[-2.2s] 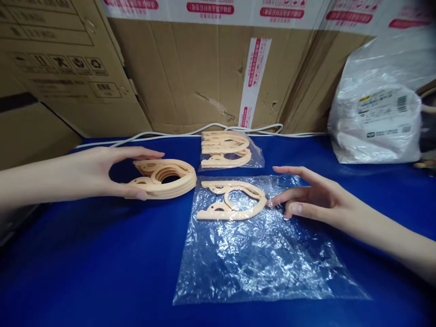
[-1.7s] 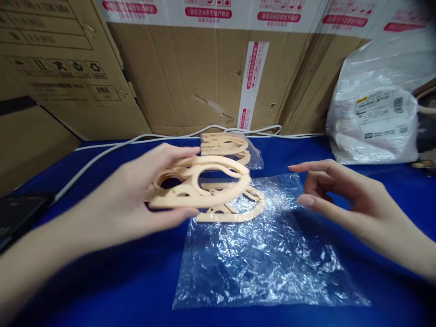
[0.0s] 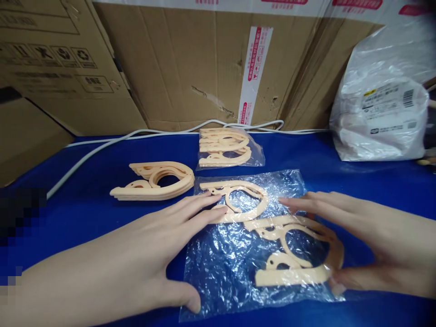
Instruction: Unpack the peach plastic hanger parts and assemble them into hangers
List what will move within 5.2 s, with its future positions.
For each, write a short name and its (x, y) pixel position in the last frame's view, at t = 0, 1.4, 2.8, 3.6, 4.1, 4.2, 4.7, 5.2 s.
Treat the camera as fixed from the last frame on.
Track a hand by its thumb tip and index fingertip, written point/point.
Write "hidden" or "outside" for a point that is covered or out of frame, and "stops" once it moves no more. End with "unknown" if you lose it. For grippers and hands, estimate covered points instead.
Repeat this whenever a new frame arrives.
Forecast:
clear plastic bag: (262, 243) (263, 247) (272, 251) stops
peach folding hanger: (298, 252) (243, 262) (245, 265) stops
peach folding hanger: (155, 178) (155, 178) (196, 177) (255, 229) (265, 245) (267, 244) (338, 179) (335, 203)
left hand: (191, 295)/(221, 208) (207, 295)/(228, 206) (187, 208)/(194, 158) (232, 253)/(249, 194) (246, 274)/(259, 208) (248, 276)/(256, 207) (203, 209)/(226, 179) (192, 195)/(209, 191)
right hand: (331, 272)/(291, 204) (292, 252)/(262, 192) (307, 210)/(292, 180) (298, 222)/(273, 186) (292, 274)/(284, 205) (291, 273)/(279, 211) (337, 203)/(343, 127) (345, 211)/(324, 168)

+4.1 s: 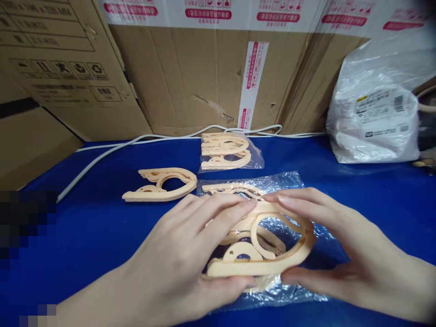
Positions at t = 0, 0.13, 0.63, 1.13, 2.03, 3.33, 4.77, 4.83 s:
clear plastic bag: (269, 254) (269, 254) (269, 254) (269, 246) (273, 249) (272, 248) (278, 263) (278, 263)
peach folding hanger: (262, 238) (264, 237) (327, 178) (329, 201) (271, 206) (235, 203) (248, 207) (248, 207)
peach folding hanger: (162, 183) (162, 183) (162, 183) (162, 183) (162, 183) (162, 183) (238, 208) (253, 217)
left hand: (246, 266)/(256, 204) (248, 267)/(254, 204) (206, 207)/(227, 179) (195, 195)/(211, 192) (199, 196)/(209, 194) (197, 190)/(210, 187) (235, 233)/(238, 166) (247, 244)/(250, 173)
right hand: (288, 267)/(278, 201) (288, 267)/(273, 205) (329, 201)/(331, 132) (339, 209)/(319, 169) (300, 220)/(283, 170) (271, 206)/(261, 173) (297, 191)/(279, 174) (291, 197)/(273, 177)

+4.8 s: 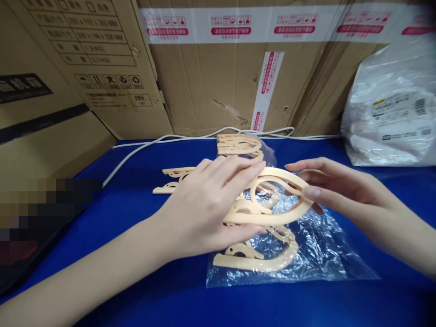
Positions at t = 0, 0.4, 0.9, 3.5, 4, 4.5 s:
clear plastic bag: (287, 238) (287, 238) (287, 238) (270, 229) (270, 230) (285, 233)
peach folding hanger: (269, 196) (271, 208) (273, 212) (268, 249) (261, 249) (261, 249)
left hand: (261, 223)/(265, 166) (263, 240)/(263, 177) (266, 240)/(263, 180) unknown
right hand: (300, 187)/(285, 172) (298, 196)/(285, 176) (293, 240)/(279, 183) (314, 253)/(287, 211) (303, 251)/(277, 207) (334, 189)/(312, 174)

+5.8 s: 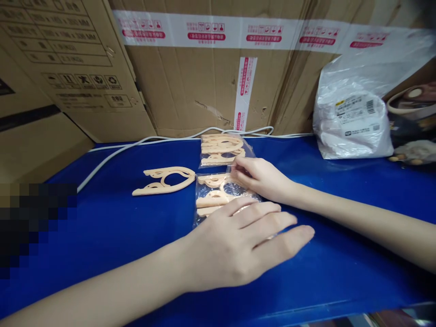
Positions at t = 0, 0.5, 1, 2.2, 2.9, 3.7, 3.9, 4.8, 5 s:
clear plastic bag: (228, 198) (228, 203) (227, 203) (255, 132) (222, 141) (223, 143) (223, 143) (240, 138) (240, 138)
peach folding hanger: (221, 189) (222, 187) (221, 187) (251, 117) (217, 133) (219, 135) (219, 135) (222, 133) (222, 133)
peach folding hanger: (215, 213) (230, 214) (228, 212) (254, 145) (214, 147) (217, 149) (218, 151) (224, 150) (224, 150)
left hand: (281, 247)/(306, 237) (260, 257)/(260, 257) (261, 241)/(259, 240) (306, 167)/(301, 170) (240, 155)/(244, 150) (234, 155)/(243, 147) (241, 178)/(241, 162) (157, 187)/(161, 157) (158, 187)/(164, 165)
right hand: (235, 171)/(237, 176) (233, 169)/(233, 166) (229, 174)/(233, 175) (247, 91)/(270, 113) (213, 114)/(217, 113) (224, 126)/(224, 129) (232, 126)/(227, 119) (265, 219)/(248, 201) (267, 217)/(249, 204)

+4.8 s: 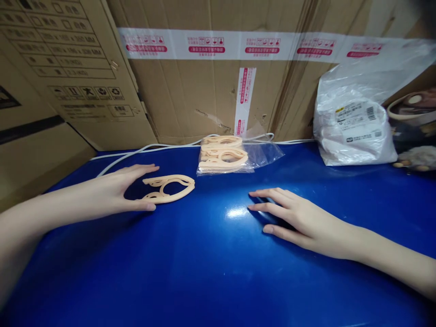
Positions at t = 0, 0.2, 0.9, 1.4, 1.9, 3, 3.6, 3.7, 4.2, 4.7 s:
peach folding hanger: (169, 188) (169, 189) (237, 160) (277, 144) (266, 136) (255, 148) (234, 148) (230, 148) (222, 145) (220, 146)
left hand: (157, 197)/(161, 166) (157, 197)/(164, 174) (233, 170)/(233, 133) (217, 168)/(215, 134) (221, 161)/(226, 131) (219, 163)/(219, 137) (219, 165)/(221, 135) (218, 166)/(220, 135) (250, 160)/(249, 144) (244, 159)/(249, 141)
right hand: (267, 231)/(249, 212) (269, 229)/(251, 215) (238, 176)/(233, 147) (280, 153)/(267, 133) (269, 141)/(251, 123) (266, 155)/(255, 131) (251, 149)/(242, 131) (246, 149)/(238, 131) (257, 138)/(261, 133) (242, 124)/(234, 113)

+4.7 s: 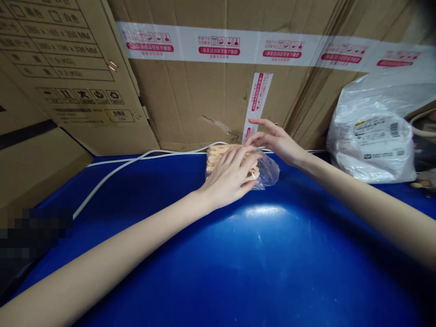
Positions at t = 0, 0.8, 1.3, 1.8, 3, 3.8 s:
clear plastic bag: (247, 166) (234, 163) (234, 165) (241, 169) stops
left hand: (257, 179)/(263, 158) (248, 186)/(253, 183) (243, 181)/(254, 175) (245, 241)/(242, 197) (239, 269)/(233, 213) (215, 182)/(211, 175)
right hand: (255, 138)/(246, 123) (234, 155)/(227, 147) (250, 139)/(240, 135) (265, 235)/(250, 216) (261, 252)/(244, 216) (284, 168)/(270, 160)

